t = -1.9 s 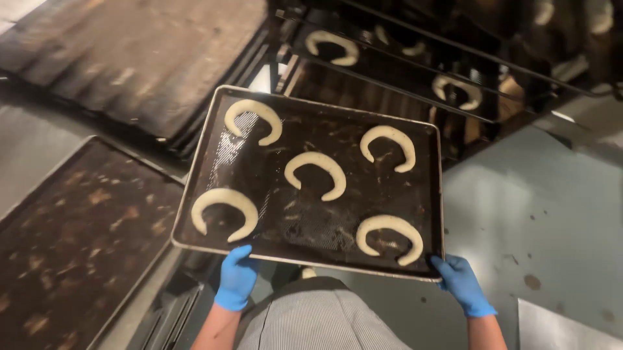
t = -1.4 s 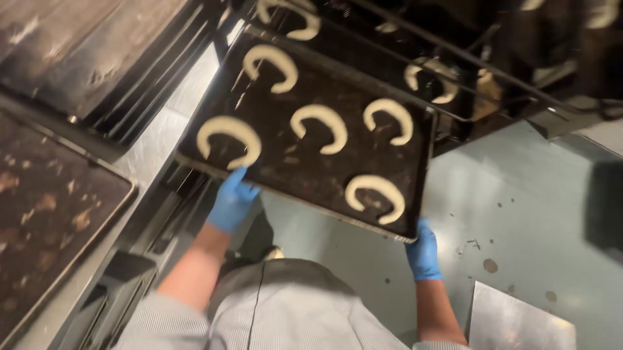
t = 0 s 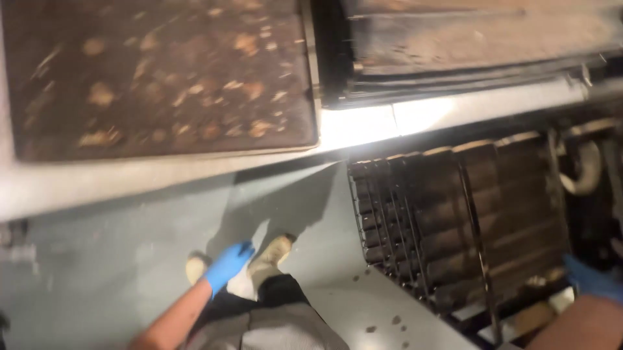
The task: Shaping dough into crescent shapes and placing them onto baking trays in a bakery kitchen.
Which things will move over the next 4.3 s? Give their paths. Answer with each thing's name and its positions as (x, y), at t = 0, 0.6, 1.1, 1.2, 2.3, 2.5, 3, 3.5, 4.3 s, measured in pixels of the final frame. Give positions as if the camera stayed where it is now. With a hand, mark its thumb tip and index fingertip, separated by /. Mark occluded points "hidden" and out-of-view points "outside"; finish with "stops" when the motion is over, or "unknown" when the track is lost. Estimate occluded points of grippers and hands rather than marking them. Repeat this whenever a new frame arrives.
left hand: (252, 248)/(250, 242) (110, 341)/(131, 345) outside outside outside outside outside outside outside

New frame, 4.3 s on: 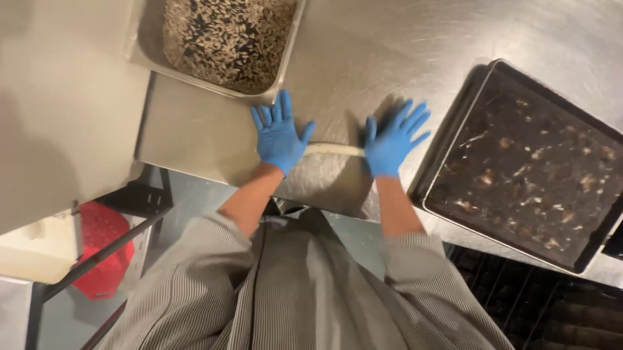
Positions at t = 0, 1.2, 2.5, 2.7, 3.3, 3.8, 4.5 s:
pale seeded dough roll: (331, 149) (315, 195) (527, 106) (519, 104) (532, 93) (524, 96) (531, 98)
left hand: (315, 133)/(284, 99) (277, 214)/(263, 176) (521, 110)/(511, 106) (506, 97)/(501, 95) (497, 101)/(504, 101) (495, 112)/(499, 111) (524, 110)/(525, 95)
right hand: (364, 126)/(406, 108) (343, 222)/(372, 190) (533, 120)/(535, 114) (531, 118)/(543, 108) (540, 138)/(531, 124) (524, 136)/(527, 127) (540, 113)/(555, 97)

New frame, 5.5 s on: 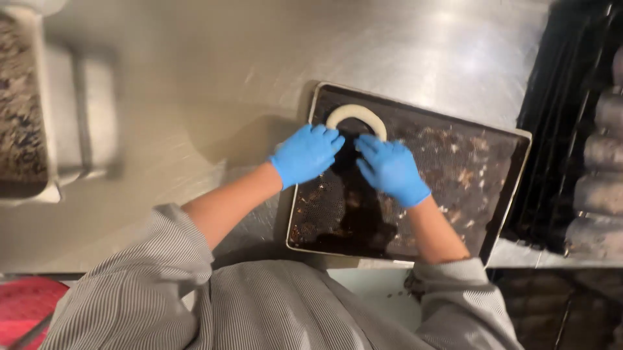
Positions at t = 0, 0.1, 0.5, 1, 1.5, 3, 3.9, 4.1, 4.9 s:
left hand: (328, 152)/(329, 147) (314, 174)/(317, 156) (159, 288)/(145, 271) outside outside outside outside outside outside
right hand: (359, 164)/(359, 147) (342, 171)/(341, 154) (172, 266)/(164, 262) outside outside outside outside outside outside

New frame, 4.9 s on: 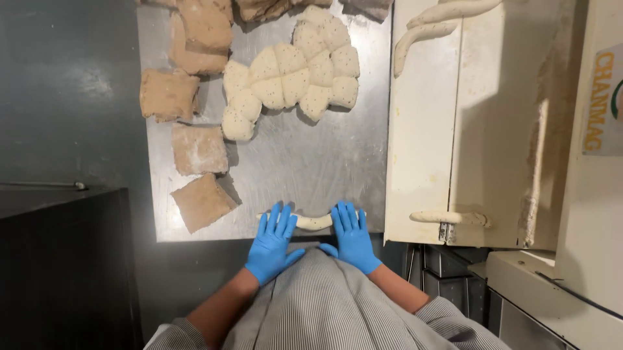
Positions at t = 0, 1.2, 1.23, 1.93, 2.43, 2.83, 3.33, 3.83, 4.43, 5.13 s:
pale seeded dough roll: (311, 223) (320, 212) (319, 219) (349, 189) (363, 210) (468, 347) outside outside outside outside
left hand: (303, 238)/(292, 201) (291, 221)/(274, 189) (290, 227)/(274, 195) (315, 191)/(317, 171) (324, 198)/(322, 198) unknown
right hand: (319, 236)/(335, 198) (341, 219)/(360, 183) (341, 225)/(360, 189) (447, 240)/(474, 225) outside outside outside outside outside outside

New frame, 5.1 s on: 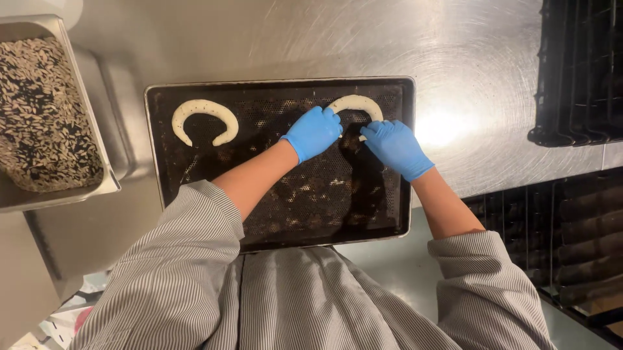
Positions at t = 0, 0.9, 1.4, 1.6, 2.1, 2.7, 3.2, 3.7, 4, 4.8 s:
pale seeded dough roll: (356, 102) (138, 338) hidden hidden hidden hidden hidden hidden hidden hidden
left hand: (330, 132)/(329, 133) (128, 345)/(138, 320) outside outside outside outside outside outside stops
right hand: (368, 140)/(363, 131) outside outside outside outside outside outside outside outside outside

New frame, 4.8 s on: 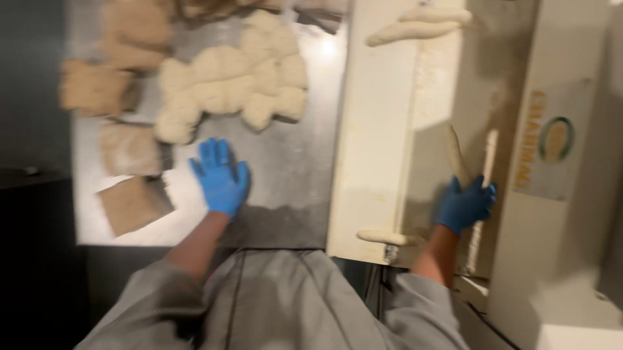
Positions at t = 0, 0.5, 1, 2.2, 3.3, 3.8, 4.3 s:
pale seeded dough roll: (458, 165) (265, 222) (241, 202) (229, 190) (239, 245) (257, 190) (288, 243)
left hand: (242, 165)/(221, 142) (256, 216)/(242, 170) (250, 169)/(242, 155) (229, 178)/(193, 142) (218, 263)/(210, 225) (248, 197)/(243, 166) (271, 252)/(269, 231)
right hand: (454, 175)/(485, 169) (303, 207)/(313, 188) (250, 167)/(257, 153) (274, 169)/(298, 135) (287, 251)/(303, 213) (325, 185)/(356, 167) outside

